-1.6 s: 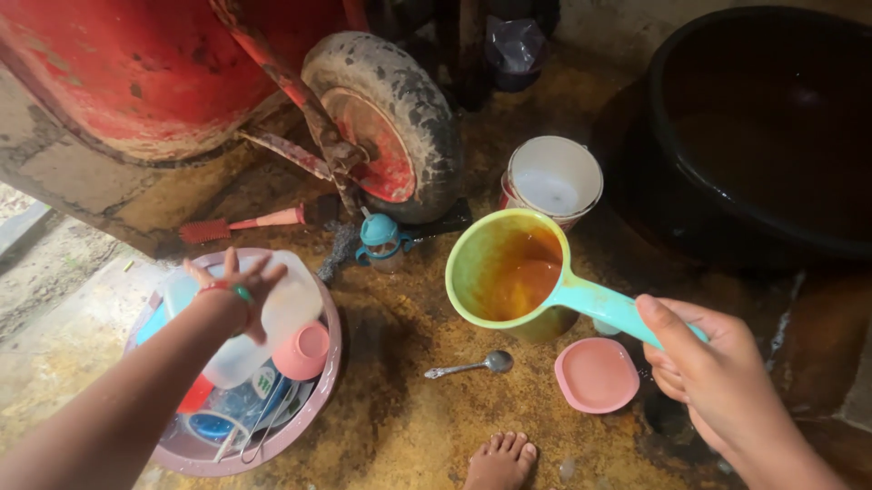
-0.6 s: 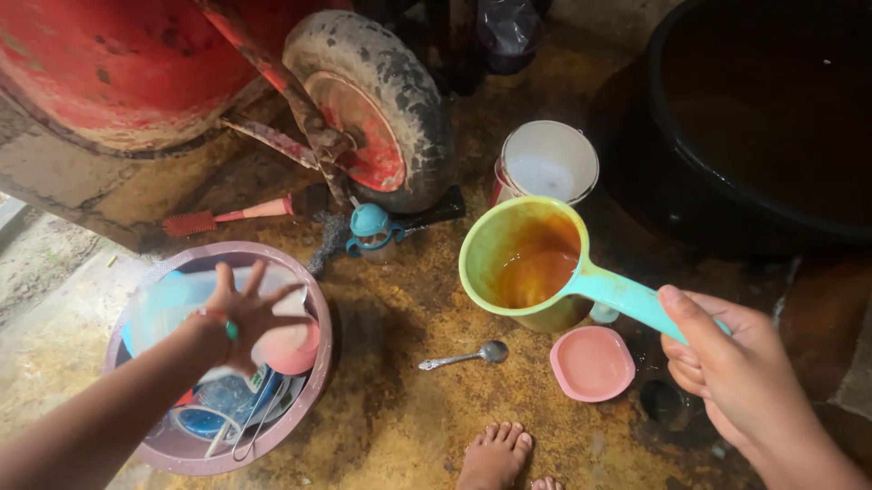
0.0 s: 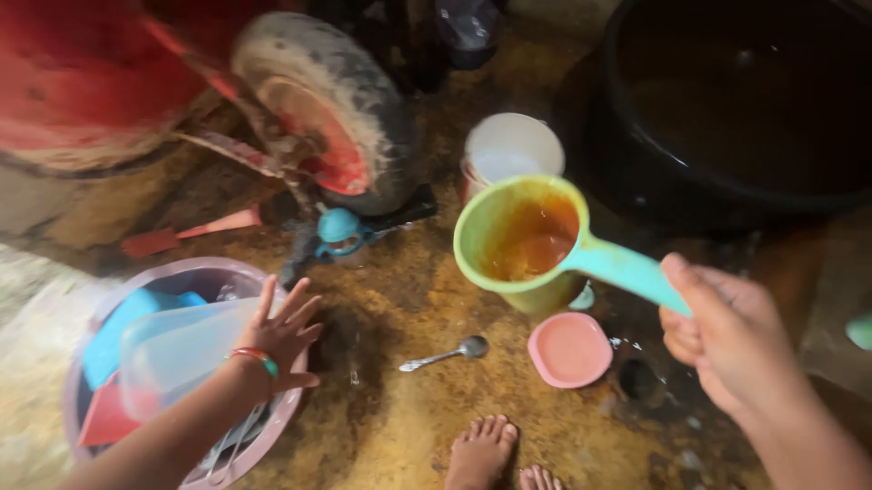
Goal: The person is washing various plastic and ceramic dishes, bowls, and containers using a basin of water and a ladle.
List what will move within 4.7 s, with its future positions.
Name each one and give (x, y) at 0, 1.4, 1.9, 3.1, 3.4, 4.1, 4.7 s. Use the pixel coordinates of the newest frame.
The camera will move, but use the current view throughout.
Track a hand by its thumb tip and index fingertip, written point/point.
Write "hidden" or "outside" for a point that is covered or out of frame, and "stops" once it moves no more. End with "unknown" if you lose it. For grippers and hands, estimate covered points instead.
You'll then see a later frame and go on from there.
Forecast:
green water ladle with turquoise handle: (535, 244) (730, 151) (749, 150) (603, 255) (484, 280) (511, 299) (544, 328)
metal spoon: (447, 354) hidden (554, 226) (338, 357) (165, 487) outside hidden
small mint green funnel: (582, 295) (579, 295) (586, 219) (381, 354) (227, 432) (254, 420) (272, 412)
left hand: (513, 438)/(504, 422) (551, 320)/(545, 308) (555, 248)/(561, 246) (377, 346)/(385, 337) (231, 408)/(244, 406) (237, 438)/(262, 391) (445, 467)/(455, 455)
right hand: (677, 260)/(674, 298) (760, 176)/(780, 190) (806, 236)/(802, 246) (694, 297)/(701, 329) (595, 319)/(606, 353) (608, 349)/(634, 390) (644, 395)/(674, 412)

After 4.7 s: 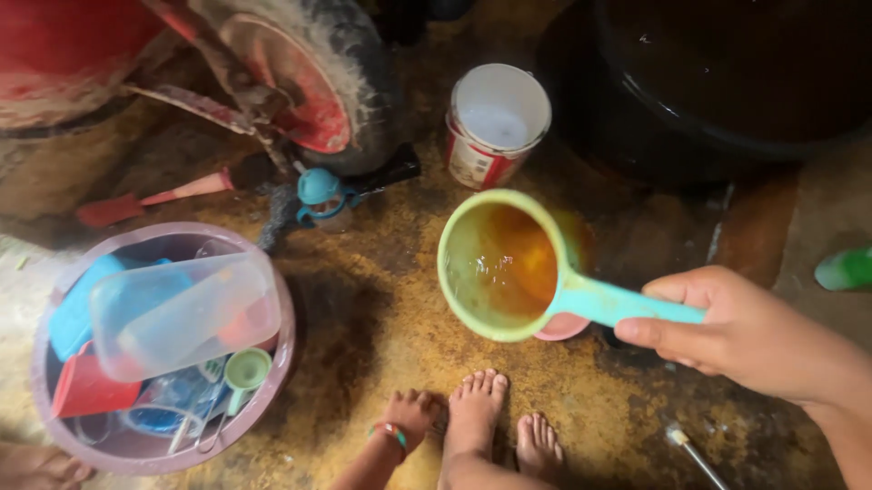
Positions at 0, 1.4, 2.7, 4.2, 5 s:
green water ladle with turquoise handle: (525, 268) (582, 222) (540, 213) (780, 38) (716, 47)
metal spoon: hidden (534, 347) (40, 256) hidden hidden
pink plastic bowl: (561, 324) (513, 315) (120, 262) (127, 249) (127, 249)
blue sippy cup lid with straw: (317, 186) (317, 186) (317, 186) (317, 186) (392, 216)
clear sippy cup with blue handles: (327, 211) (327, 211) (327, 211) (327, 211) (417, 218)
white soap bucket with red label: (496, 122) (496, 122) (496, 122) (496, 122) (514, 143)
left hand: (427, 418)/(437, 407) (513, 305)/(517, 303) (489, 398)/(488, 378) (303, 250)/(291, 241) (411, 230)/(369, 208)
right hand: (624, 324)/(652, 339) (652, 336)/(677, 320) (635, 296)/(651, 303) (745, 113)/(763, 110) (510, 196)/(513, 190)

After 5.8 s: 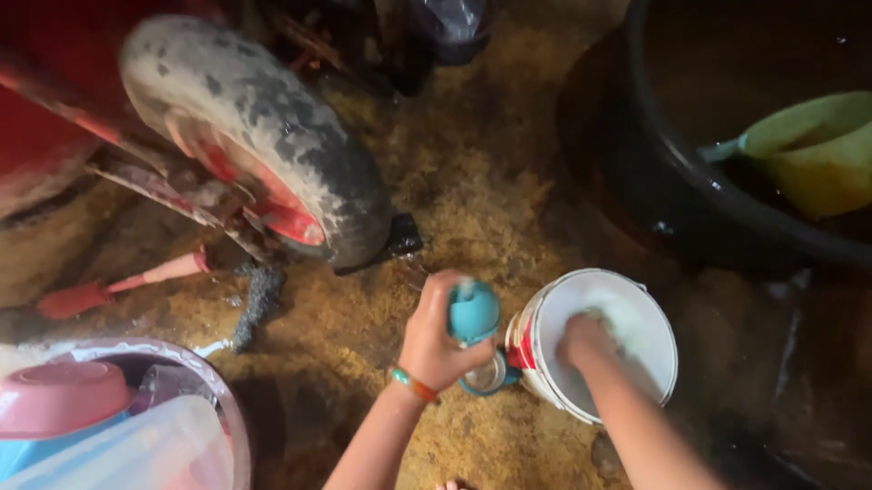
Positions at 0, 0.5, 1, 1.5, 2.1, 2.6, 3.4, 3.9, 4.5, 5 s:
blue sippy cup lid with straw: (471, 312) (483, 320) (473, 344) (490, 351) (487, 382) (491, 387) (443, 342) (471, 360) (417, 309) (347, 401)
green scouring pad: (599, 327) (584, 339) (568, 351) (549, 371) (466, 311) (472, 317) (560, 349) (465, 310) (473, 290) (567, 334)
left hand: (495, 336)/(468, 280) (499, 350)/(474, 285) (491, 361)/(463, 311) (506, 367)/(478, 312) (495, 349)/(445, 293) (456, 336)/(465, 331) (399, 328)/(454, 334) (435, 324)/(481, 323) (380, 288)/(434, 283) (412, 391)/(390, 360)
right hand: (549, 355)/(554, 342) (533, 358)/(544, 348) (528, 379)/(536, 379) (532, 350)/(534, 350) (476, 339)/(461, 329) (447, 322)/(449, 315) (540, 361)/(559, 320) (473, 354)/(468, 310) (474, 308)/(483, 268) (546, 355)/(548, 342)

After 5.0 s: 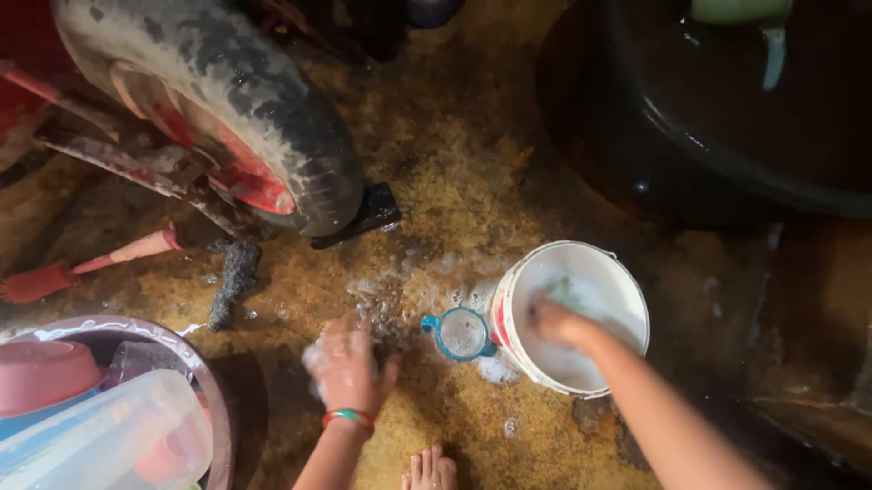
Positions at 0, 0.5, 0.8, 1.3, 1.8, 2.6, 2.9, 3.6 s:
blue sippy cup lid with straw: (327, 370) (330, 394) stops
clear sippy cup with blue handles: (461, 333) (459, 324) (451, 320) (422, 332) (428, 310) (394, 363) (411, 370) (392, 394)
green scouring pad: (553, 298) (548, 286) (557, 305) (446, 276) (539, 279) (478, 324) hidden hidden
left hand: (397, 359)/(373, 329) (433, 309)/(444, 317) (419, 273)/(448, 287) (415, 286)/(433, 281) (440, 305)/(414, 299) (447, 351)/(409, 288) (455, 363)/(494, 313) (439, 375)/(447, 311)
right hand: (532, 320)/(534, 307) (537, 305)/(544, 281) (529, 286)/(562, 272) (444, 315)/(446, 276) (515, 282)/(540, 268) (449, 354)/(441, 326) (438, 395)/(434, 354) (428, 409)/(423, 362)

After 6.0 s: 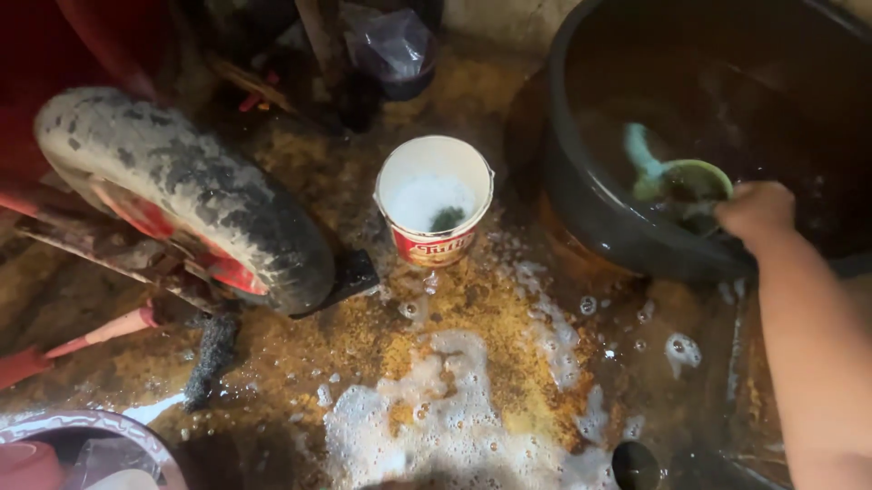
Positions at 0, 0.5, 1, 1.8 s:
green water ladle with turquoise handle: (685, 193) (726, 151) (607, 190) (675, 173)
blue sippy cup lid with straw: hidden (550, 254) (539, 255) (518, 256)
clear sippy cup with blue handles: hidden (587, 298) (566, 320) (553, 293)
right hand: (730, 212)/(749, 198) (696, 211)/(722, 167) (607, 221)/(620, 210) (720, 194)/(728, 184)

